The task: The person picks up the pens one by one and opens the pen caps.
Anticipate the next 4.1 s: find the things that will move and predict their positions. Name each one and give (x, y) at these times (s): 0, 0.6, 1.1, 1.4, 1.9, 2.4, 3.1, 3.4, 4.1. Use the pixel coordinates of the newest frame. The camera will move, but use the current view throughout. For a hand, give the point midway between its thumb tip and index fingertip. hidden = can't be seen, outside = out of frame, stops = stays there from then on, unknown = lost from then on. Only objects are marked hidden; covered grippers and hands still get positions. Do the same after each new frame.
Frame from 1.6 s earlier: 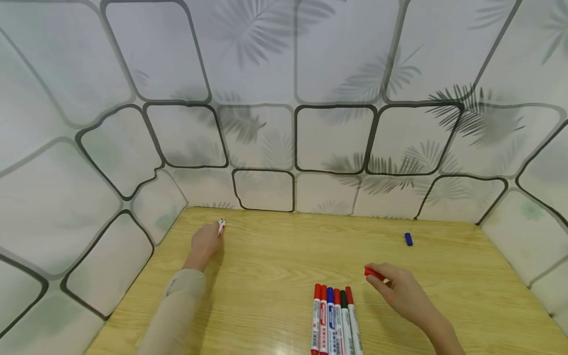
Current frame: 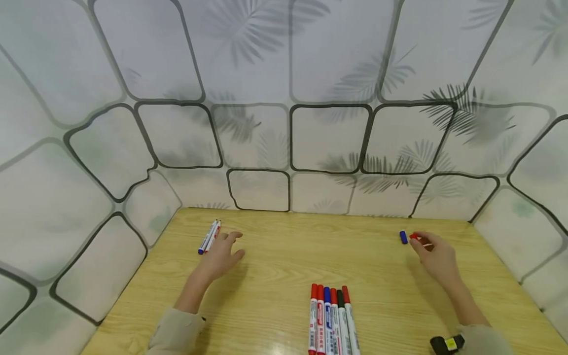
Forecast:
left hand: (243, 243) (263, 261) (269, 273) (270, 276) (273, 280) (272, 277) (293, 289) (304, 318) (315, 340)
right hand: (411, 237) (415, 234) (410, 237) (410, 236) (410, 236) (418, 239) (392, 247) (376, 253) (366, 261)

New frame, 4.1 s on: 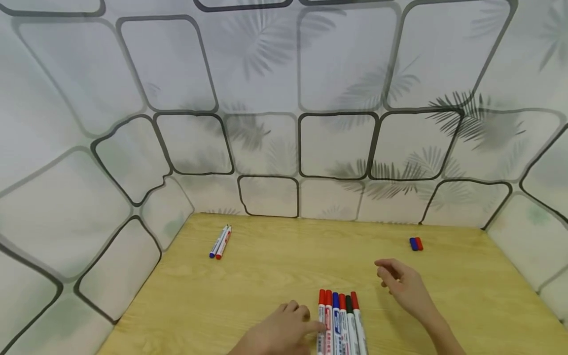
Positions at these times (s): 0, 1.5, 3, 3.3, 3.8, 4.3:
white marker with red end: (321, 322) (309, 316) (323, 296) (330, 300) (331, 299) (337, 301)
red marker cap: (322, 297) (308, 291) (336, 290) (346, 301) (348, 302) (355, 304)
left hand: (323, 344) (316, 336) (314, 310) (326, 312) (324, 300) (330, 302)
right hand: (374, 265) (375, 270) (350, 284) (343, 292) (339, 300) (342, 305)

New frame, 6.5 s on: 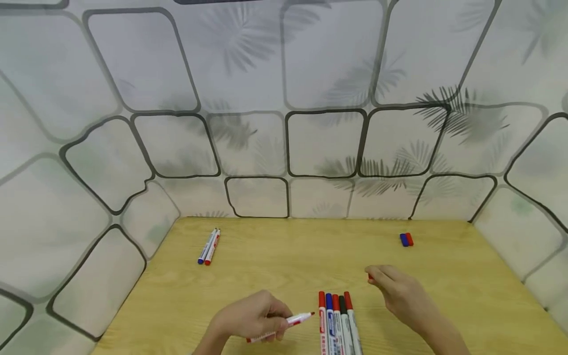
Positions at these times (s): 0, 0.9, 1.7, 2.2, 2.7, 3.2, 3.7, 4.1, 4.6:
white marker with red end: (282, 325) (272, 296) (242, 264) (239, 244) (231, 239) (224, 235) (226, 241) (221, 240) (222, 238)
red marker cap: hidden (360, 277) (367, 276) (368, 277) (368, 279) (367, 279) (369, 278) stops
left hand: (296, 322) (291, 289) (254, 258) (242, 246) unknown

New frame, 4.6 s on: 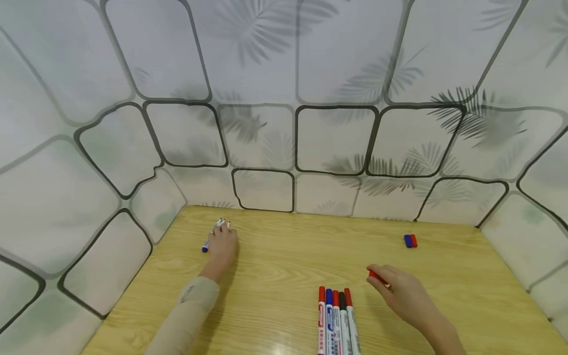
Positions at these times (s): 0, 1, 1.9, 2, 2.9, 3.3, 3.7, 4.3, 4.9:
white marker with red end: (228, 226) (230, 229) (224, 241) stops
red marker cap: (375, 275) (390, 272) (391, 269) (392, 268) (428, 241) (427, 238) (425, 236) (419, 240) (417, 242)
left hand: (230, 239) (230, 239) (234, 243) (237, 244) (263, 258) (276, 269) (289, 276) (291, 281) (291, 292)
right hand: (365, 275) (378, 270) (381, 266) (383, 265) (423, 242) stops

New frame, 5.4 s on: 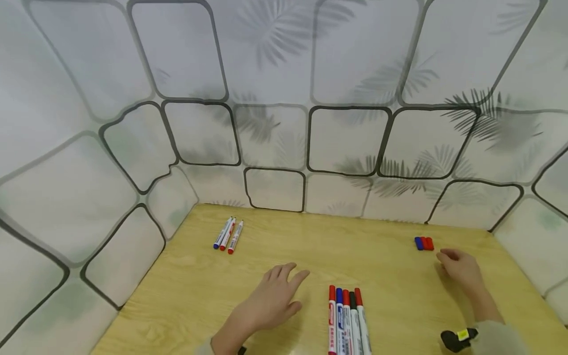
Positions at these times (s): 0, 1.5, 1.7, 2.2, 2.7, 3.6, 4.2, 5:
white marker with red label: (332, 320) (332, 320) (332, 320) (331, 321) (316, 317) (325, 290) (338, 295) (338, 300)
red marker cap: (332, 293) (332, 293) (332, 293) (332, 292) (321, 290) (337, 282) (352, 298) (348, 303)
left hand: (306, 286) (336, 331) (336, 331) (335, 332) (325, 329) (322, 306) (330, 299) (331, 299)
right hand: (439, 251) (371, 276) (371, 276) (374, 278) (374, 281) (362, 284) (345, 296) (343, 305)

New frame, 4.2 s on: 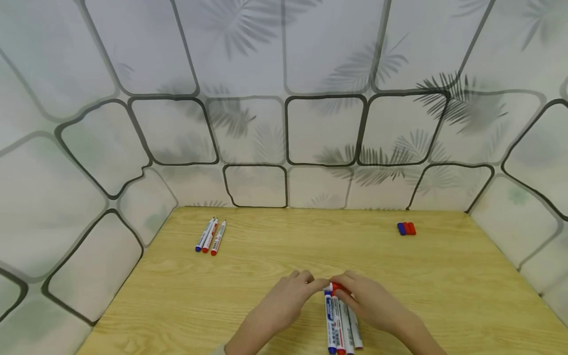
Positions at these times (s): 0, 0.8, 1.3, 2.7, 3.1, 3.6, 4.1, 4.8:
white marker with red label: (325, 288) (325, 292) hidden (272, 257) (265, 253) (262, 249) (261, 249) (246, 243)
red marker cap: (339, 289) (335, 294) (363, 269) (363, 269) (358, 270) (363, 272) stops
right hand: (331, 287) (330, 296) (355, 273) (356, 271) (352, 271) (355, 272) stops

